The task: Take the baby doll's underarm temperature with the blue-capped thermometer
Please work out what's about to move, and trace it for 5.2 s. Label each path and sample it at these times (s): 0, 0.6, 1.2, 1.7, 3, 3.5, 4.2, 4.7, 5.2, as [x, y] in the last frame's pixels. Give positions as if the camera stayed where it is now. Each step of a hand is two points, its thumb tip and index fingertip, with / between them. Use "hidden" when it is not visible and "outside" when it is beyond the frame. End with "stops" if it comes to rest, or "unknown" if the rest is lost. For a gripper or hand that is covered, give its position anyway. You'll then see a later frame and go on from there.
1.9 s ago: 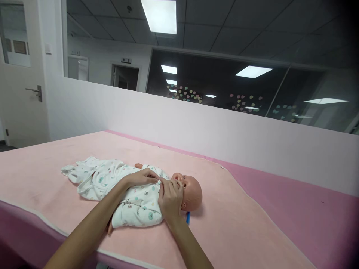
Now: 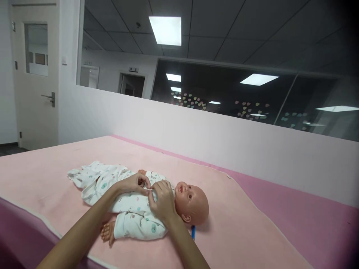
left hand: [149, 194]/[149, 190] [148, 199]/[150, 192] [148, 199]/[151, 194] [149, 197]/[151, 193] [148, 194]/[150, 189] [141, 185]/[142, 186] [133, 191]/[135, 188] [131, 198]/[131, 190] [133, 199]/[134, 192]
right hand: [152, 191]/[152, 193] [153, 194]/[153, 197] [155, 194]/[155, 199] [155, 193]/[154, 196] [150, 192]/[150, 192] [151, 191]/[149, 191] [137, 194]/[137, 194] stops

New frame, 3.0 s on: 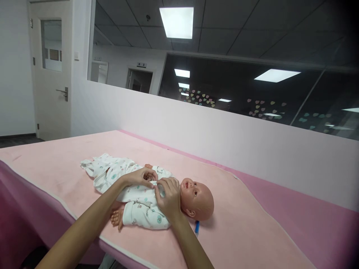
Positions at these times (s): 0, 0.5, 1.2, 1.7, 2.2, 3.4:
left hand: [155, 188]/[156, 183] [148, 178]/[149, 180] [141, 184]/[142, 181] [139, 190]/[138, 182] [140, 192]/[142, 185] [142, 188]/[143, 184]
right hand: [157, 186]/[157, 186] [158, 185]/[156, 185] [144, 187]/[144, 187] [146, 185]/[144, 186] stops

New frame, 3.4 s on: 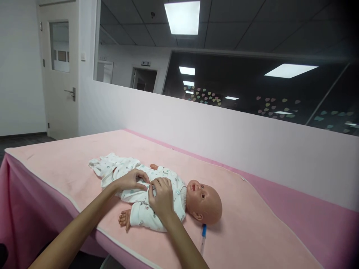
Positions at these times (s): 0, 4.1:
left hand: [148, 189]/[149, 185] [176, 179]/[178, 181]
right hand: [153, 186]/[151, 188] [214, 259]/[208, 245]

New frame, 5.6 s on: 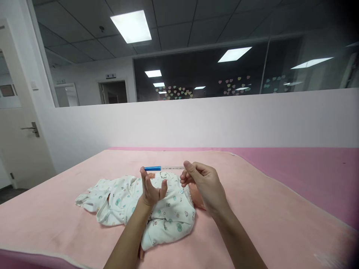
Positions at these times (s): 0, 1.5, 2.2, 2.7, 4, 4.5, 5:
blue-capped glass thermometer: [165, 168] hidden [220, 118] [188, 153] hidden [219, 223] [219, 223]
left hand: [165, 179]/[151, 179] [183, 195]/[183, 193] [183, 195]/[184, 193] [182, 194]/[184, 192] [182, 192]/[183, 191] [175, 191]/[180, 192] [176, 190]/[181, 191]

